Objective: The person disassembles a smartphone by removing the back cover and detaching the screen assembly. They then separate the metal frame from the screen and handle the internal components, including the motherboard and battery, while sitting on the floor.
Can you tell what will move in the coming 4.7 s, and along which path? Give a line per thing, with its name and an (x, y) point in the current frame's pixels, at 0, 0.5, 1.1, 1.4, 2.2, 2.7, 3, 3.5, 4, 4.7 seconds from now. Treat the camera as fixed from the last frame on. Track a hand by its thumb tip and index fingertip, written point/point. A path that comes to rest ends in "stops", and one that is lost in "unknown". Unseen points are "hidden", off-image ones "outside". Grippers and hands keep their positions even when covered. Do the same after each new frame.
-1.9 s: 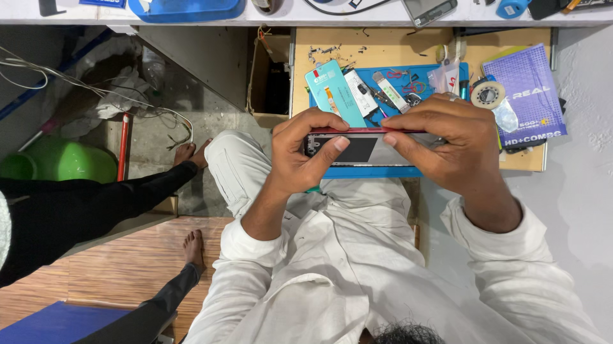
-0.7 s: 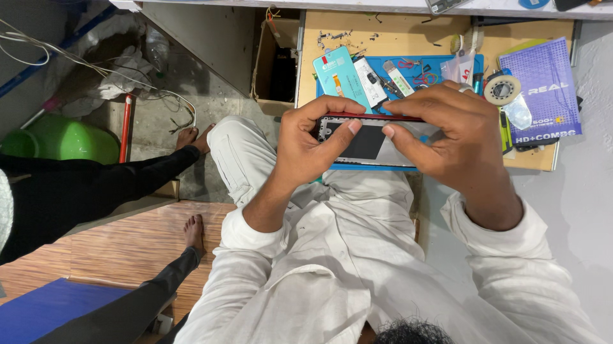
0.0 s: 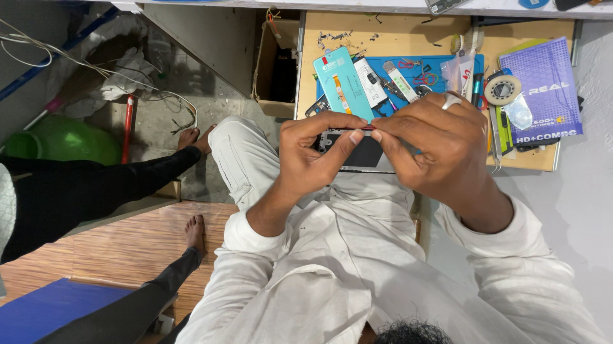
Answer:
red-edged smartphone frame: (383, 151) (381, 129) (383, 114) (380, 111) (381, 114) (379, 114) (376, 120) (375, 122) (378, 128) (377, 132)
left hand: (358, 133)/(361, 124) (354, 128)/(331, 87) (345, 131)/(349, 126) (342, 124)/(348, 124) (339, 126)/(318, 118) (354, 136)/(340, 114) (352, 140)/(338, 118) (352, 140)/(340, 119) (352, 135)/(343, 117) (347, 128)/(339, 109)
right hand: (378, 132)/(380, 126) (394, 133)/(399, 119) (388, 137)/(385, 132) (384, 135)/(380, 129) (403, 122)/(416, 109) (411, 111)/(418, 103) (403, 117)/(413, 99) (405, 112)/(410, 108) (393, 135)/(419, 111) (402, 133)/(411, 113)

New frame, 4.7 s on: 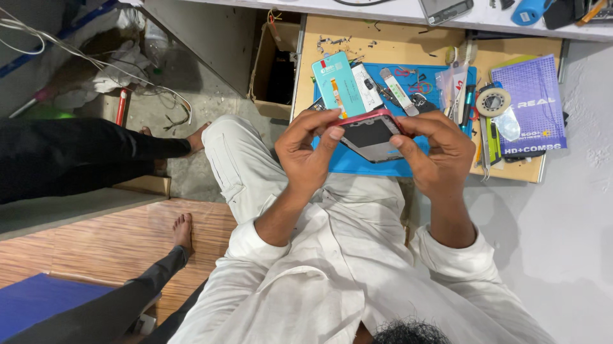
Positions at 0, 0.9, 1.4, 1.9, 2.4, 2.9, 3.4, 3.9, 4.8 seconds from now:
red-edged smartphone frame: (370, 136) (382, 135) (389, 125) (406, 115) (411, 113) (429, 110) (412, 112) (375, 147) (393, 132)
left hand: (341, 131)/(334, 112) (356, 136)/(348, 116) (364, 136)/(360, 121) (371, 143)/(365, 122) (375, 141)/(365, 121) (373, 150)/(365, 141) (368, 143)/(360, 125) (371, 157)/(363, 140) (356, 134)/(350, 119)
right hand: (394, 138)/(403, 119) (407, 136)/(420, 122) (413, 126)/(418, 111) (428, 120)/(434, 100) (432, 122)/(440, 100) (462, 109)/(470, 88) (436, 113)/(442, 90) (379, 153)/(384, 138) (412, 126)/(423, 113)

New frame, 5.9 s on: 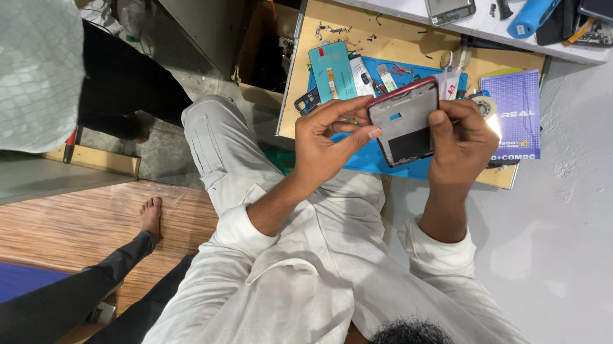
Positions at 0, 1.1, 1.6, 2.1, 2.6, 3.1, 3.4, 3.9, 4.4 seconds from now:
red-edged smartphone frame: (406, 122) (391, 129) (390, 135) (405, 114) (403, 139) (386, 156) (387, 159) stops
left hand: (374, 130)/(369, 104) (364, 120)/(364, 106) (362, 112)/(364, 109) (378, 134)/(373, 104) (376, 148)/(385, 127) (375, 156)/(377, 142) (375, 160)/(378, 151) (375, 160)/(377, 145) (374, 160)/(381, 155)
right hand: (435, 113)/(439, 107) (415, 125)/(425, 122) (413, 130)/(422, 128) (429, 115)/(429, 106) (404, 158)/(440, 119) (392, 154)/(404, 143) (389, 154)/(401, 152) (397, 151)/(408, 143) (389, 153)/(400, 153)

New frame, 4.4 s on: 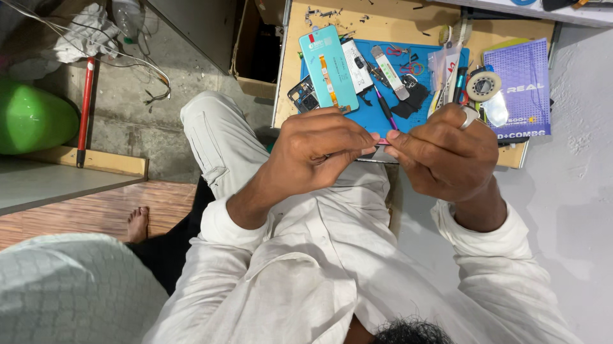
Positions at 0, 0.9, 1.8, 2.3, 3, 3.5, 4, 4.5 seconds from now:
red-edged smartphone frame: (380, 150) (376, 140) (374, 147) (369, 136) (370, 141) (359, 138) (348, 101) (324, 128)
left hand: (365, 149)/(371, 144) (351, 121)/(350, 111) (352, 129)/(352, 117) (337, 117)/(332, 111) (340, 124)/(337, 118) (335, 128)/(332, 117) (322, 113)/(298, 71) (326, 115)/(301, 86)
right hand: (382, 141)/(392, 141) (353, 163)/(380, 104) (356, 166)/(370, 118) (370, 159)/(403, 101) (376, 162)/(377, 114) (369, 160)/(358, 112) (335, 141)/(377, 71) (352, 122)/(345, 115)

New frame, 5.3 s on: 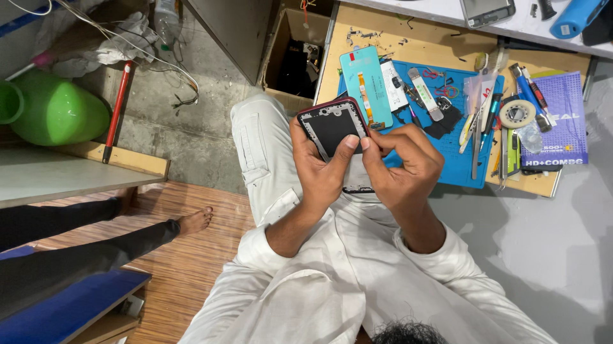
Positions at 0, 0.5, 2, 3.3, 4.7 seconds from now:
red-edged smartphone frame: (343, 146) (342, 145) (318, 137) (321, 142) (355, 116)
left hand: (352, 137)/(324, 117) (354, 138)/(324, 119) (318, 124)/(294, 101) (326, 130)/(299, 109) (356, 117)/(331, 97)
right hand: (365, 137)/(373, 131) (364, 129)/(369, 124) (340, 140)/(342, 122) (335, 130)/(342, 121) (357, 71)/(381, 81)

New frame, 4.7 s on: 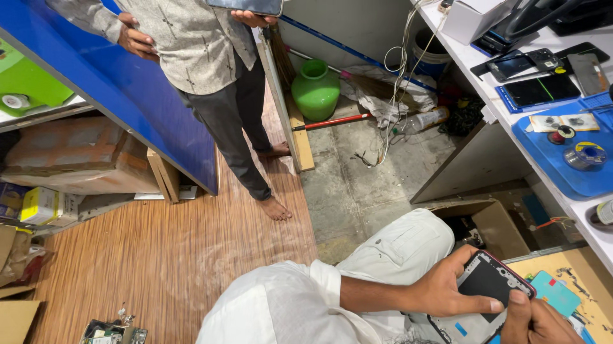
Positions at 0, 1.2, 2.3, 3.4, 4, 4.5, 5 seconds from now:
red-edged smartphone frame: (477, 302) (473, 298) (475, 305) (462, 303) (447, 301) (468, 282) (488, 303)
left hand: (493, 308)/(485, 276) (490, 292)/(478, 262) (496, 314)/(491, 273) (482, 341)/(486, 285) (459, 336)/(482, 291) (480, 310)/(502, 266) (474, 326)/(534, 303)
right hand: (514, 289)/(514, 312) (501, 314)/(503, 305) (530, 289)/(510, 282) (508, 307)/(507, 290) (497, 321)/(495, 310) (507, 311)/(515, 293) (499, 343)/(526, 321)

